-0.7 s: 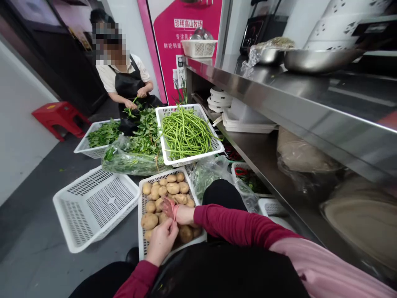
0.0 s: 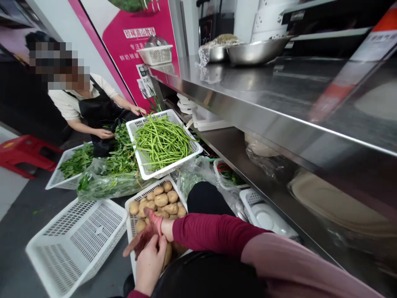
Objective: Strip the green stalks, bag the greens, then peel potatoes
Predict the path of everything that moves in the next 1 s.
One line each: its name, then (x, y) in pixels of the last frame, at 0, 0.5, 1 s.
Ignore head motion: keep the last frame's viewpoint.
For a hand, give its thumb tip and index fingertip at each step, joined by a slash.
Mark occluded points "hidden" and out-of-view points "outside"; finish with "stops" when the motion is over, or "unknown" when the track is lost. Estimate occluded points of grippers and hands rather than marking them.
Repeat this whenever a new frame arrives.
left hand: (162, 237)/(162, 247) (174, 242)/(171, 255) (161, 240)/(170, 250)

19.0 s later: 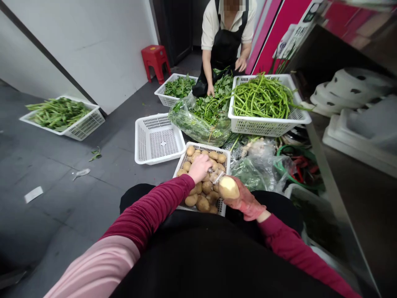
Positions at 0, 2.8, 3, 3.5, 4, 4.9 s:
metal vegetable peeler: (215, 175) (226, 162) (217, 169) (228, 179) (223, 165) (228, 158)
large oval potato: (228, 188) (234, 167) (233, 166) (232, 166) (238, 164) (240, 162)
left hand: (208, 167)/(208, 171) (226, 166)/(225, 163) (217, 183)/(214, 172) (226, 189)/(226, 179) (224, 172)/(226, 166) (229, 168)/(229, 165)
right hand: (229, 201)/(227, 178) (240, 156)/(231, 158) unknown

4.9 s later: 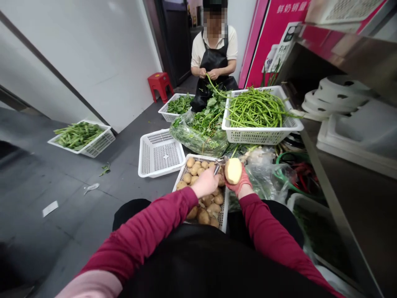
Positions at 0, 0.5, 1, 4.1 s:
metal vegetable peeler: (217, 168) (218, 169) (225, 201) (225, 176)
left hand: (218, 178)/(219, 174) (219, 184)/(220, 180) (222, 197)/(223, 190) (224, 190)/(222, 181)
right hand: (242, 163)/(230, 162) (234, 162)/(227, 162) (242, 164)/(235, 162) (246, 166)/(238, 163)

